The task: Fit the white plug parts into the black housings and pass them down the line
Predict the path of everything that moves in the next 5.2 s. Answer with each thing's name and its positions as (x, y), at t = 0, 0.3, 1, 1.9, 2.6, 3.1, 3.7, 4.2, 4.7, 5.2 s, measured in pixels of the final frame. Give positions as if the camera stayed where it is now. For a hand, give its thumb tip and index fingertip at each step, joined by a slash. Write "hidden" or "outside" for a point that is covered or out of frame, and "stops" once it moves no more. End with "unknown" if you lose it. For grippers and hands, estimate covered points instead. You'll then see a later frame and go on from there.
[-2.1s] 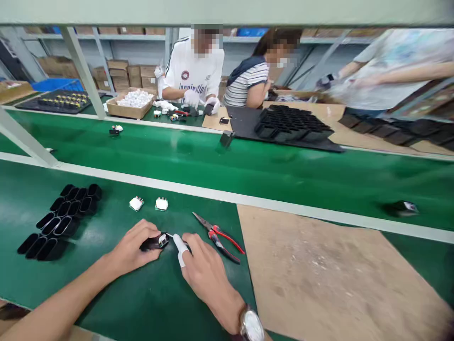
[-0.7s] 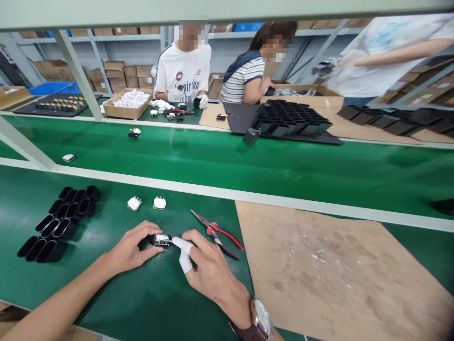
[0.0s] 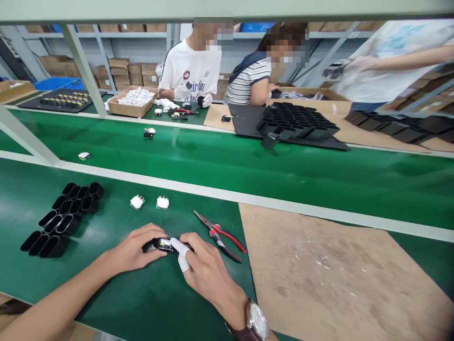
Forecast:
black housing with white plug insert: (162, 244) (164, 242) (151, 245) (151, 230) (178, 169) (275, 194) stops
metal tweezers: (172, 242) (182, 235) (193, 238) (183, 234) (190, 225) (186, 223) (186, 224) (174, 236) (178, 230) (187, 227)
white plug part: (84, 155) (84, 155) (84, 155) (84, 155) (133, 163) (144, 165) (169, 209) (170, 229) (167, 224) (165, 229)
left hand: (163, 252)/(169, 238) (163, 251)/(168, 237) (161, 252)/(163, 240) (150, 218)/(149, 218) (153, 165)/(152, 163) (144, 167)/(141, 156) (159, 206)/(162, 195) (165, 230)/(170, 228) (157, 224)/(163, 224) (164, 230)/(167, 214)
right hand: (190, 252)/(181, 260) (196, 244)/(183, 236) (170, 253)/(158, 240) (196, 240)/(185, 229) (199, 238)/(191, 230) (198, 238)/(187, 231) (198, 237)/(187, 232) (189, 248)/(178, 250) (193, 244)/(182, 244) (198, 240)/(188, 236)

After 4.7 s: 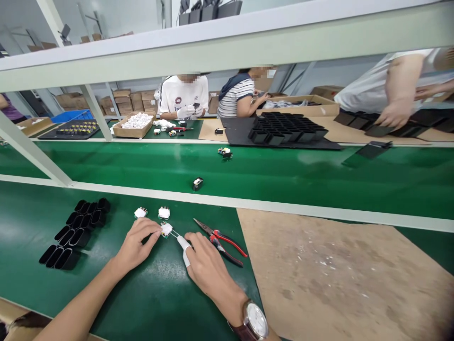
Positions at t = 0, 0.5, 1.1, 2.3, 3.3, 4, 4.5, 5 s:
metal tweezers: (179, 238) (189, 236) (200, 247) (188, 237) (204, 242) stops
white plug part: (166, 229) (165, 235) (165, 235) (165, 235) (167, 241) stops
left hand: (159, 232)/(165, 232) (166, 238)/(169, 222) (112, 198)/(103, 204) (159, 249)/(164, 225) (165, 250)/(170, 231) (165, 250)/(170, 231) (164, 250)/(170, 233) (157, 260)/(163, 227)
right hand: (195, 251)/(184, 251) (200, 248)/(190, 245) (177, 255)/(175, 254) (201, 251)/(186, 239) (179, 254)/(176, 255) (180, 249)/(178, 230) (171, 248)/(168, 232) (176, 252)/(168, 233)

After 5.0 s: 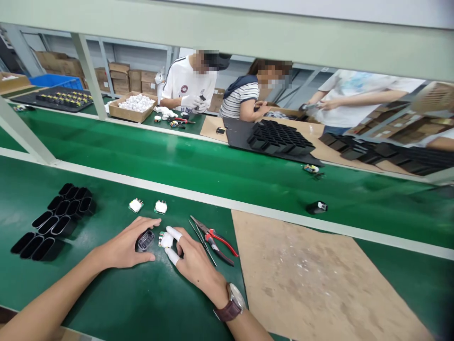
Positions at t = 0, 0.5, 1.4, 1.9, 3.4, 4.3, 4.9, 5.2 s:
white plug part: (166, 241) (173, 237) (181, 235) (176, 238) (164, 244) (167, 243) (167, 242) (162, 240)
black housing: (145, 241) (148, 232) (151, 232) (148, 232) (154, 240) (155, 240) (154, 244) (153, 244)
left hand: (152, 254)/(162, 221) (153, 244)/(156, 217) (153, 241)/(158, 216) (143, 237)/(159, 222) (158, 247)/(165, 225) (159, 247)/(166, 226) (159, 249)/(167, 229) (161, 250)/(166, 228)
right hand: (172, 247)/(166, 228) (177, 246)/(174, 238) (183, 244)/(180, 225) (183, 246)/(178, 227) (173, 253)/(173, 231) (173, 252)/(171, 233) (171, 256)/(171, 246) (166, 256)/(168, 251)

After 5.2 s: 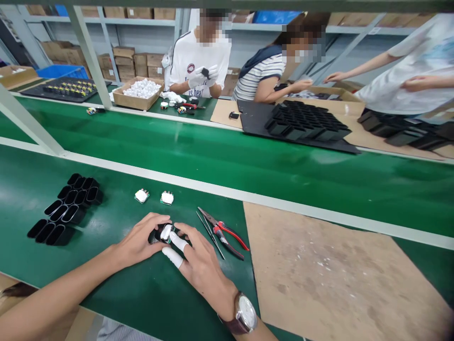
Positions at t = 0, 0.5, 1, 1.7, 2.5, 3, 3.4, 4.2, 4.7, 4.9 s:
metal tweezers: (211, 235) (211, 235) (211, 235) (211, 235) (192, 227) (177, 233) (178, 234) (177, 234) (170, 238) (172, 237)
right hand: (171, 248)/(172, 243) (170, 246)/(168, 228) (177, 247)/(167, 244) (179, 246)/(168, 235) (202, 238)/(189, 230) (192, 244)/(180, 241) (193, 244)/(185, 251) (193, 246)/(187, 256) (184, 248)/(179, 258) (189, 247)/(181, 253)

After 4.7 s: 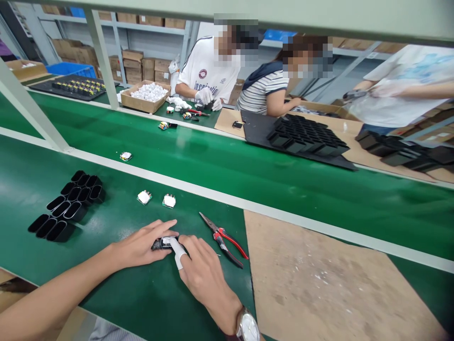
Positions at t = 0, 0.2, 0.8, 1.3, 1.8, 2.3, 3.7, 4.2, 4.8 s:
metal tweezers: (174, 241) (176, 240) (186, 234) (183, 232) (183, 232) (192, 238) (187, 232) (195, 238) (195, 238)
white plug part: (167, 242) (166, 240) (167, 239) (168, 238) (169, 238) (176, 236) hidden (184, 186) (233, 179)
black housing: (162, 243) (162, 243) (163, 241) (158, 241) (159, 241) (173, 241) (166, 218) (185, 190) (232, 182)
left hand: (167, 249)/(179, 220) (166, 249)/(178, 219) (165, 249)/(174, 228) (167, 249)/(166, 243) (166, 249)/(168, 241) (166, 245)/(173, 239) (156, 208)/(156, 207) (159, 185)/(156, 172) (209, 181)/(216, 167)
right hand: (186, 252)/(180, 262) (190, 251)/(182, 257) (200, 244)/(188, 240) (180, 249)/(172, 240) (179, 248)/(173, 240) (193, 235)/(192, 222) (190, 236)/(185, 227) (164, 260)/(166, 262) (156, 265)/(166, 270)

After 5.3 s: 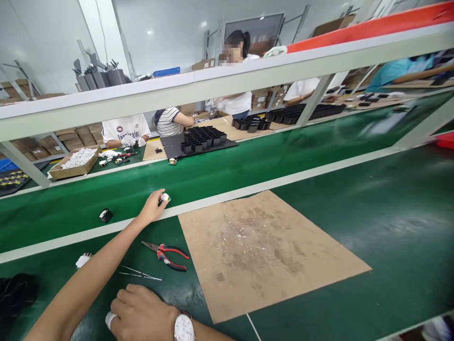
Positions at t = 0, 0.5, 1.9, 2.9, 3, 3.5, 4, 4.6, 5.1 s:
metal tweezers: (140, 274) (135, 263) (118, 265) stops
white plug part: (165, 198) (121, 262) (139, 277) (118, 282) (118, 282) (121, 282) (122, 281) (118, 284) (123, 281)
left hand: (167, 201)/(167, 190) (106, 275)/(109, 251) (112, 298)/(110, 266) (100, 289)/(108, 273) (100, 289)/(108, 274) (100, 290)/(108, 274) (111, 295)/(116, 282) (102, 289)/(106, 268) (107, 301)/(106, 268)
right hand: (115, 319)/(124, 323) (145, 269)/(139, 269) (141, 291)/(128, 290) (129, 314)/(122, 319) (117, 326)/(117, 324) (127, 291)/(126, 286) (129, 291)/(131, 298) (125, 289)/(110, 269) (131, 289)/(118, 266)

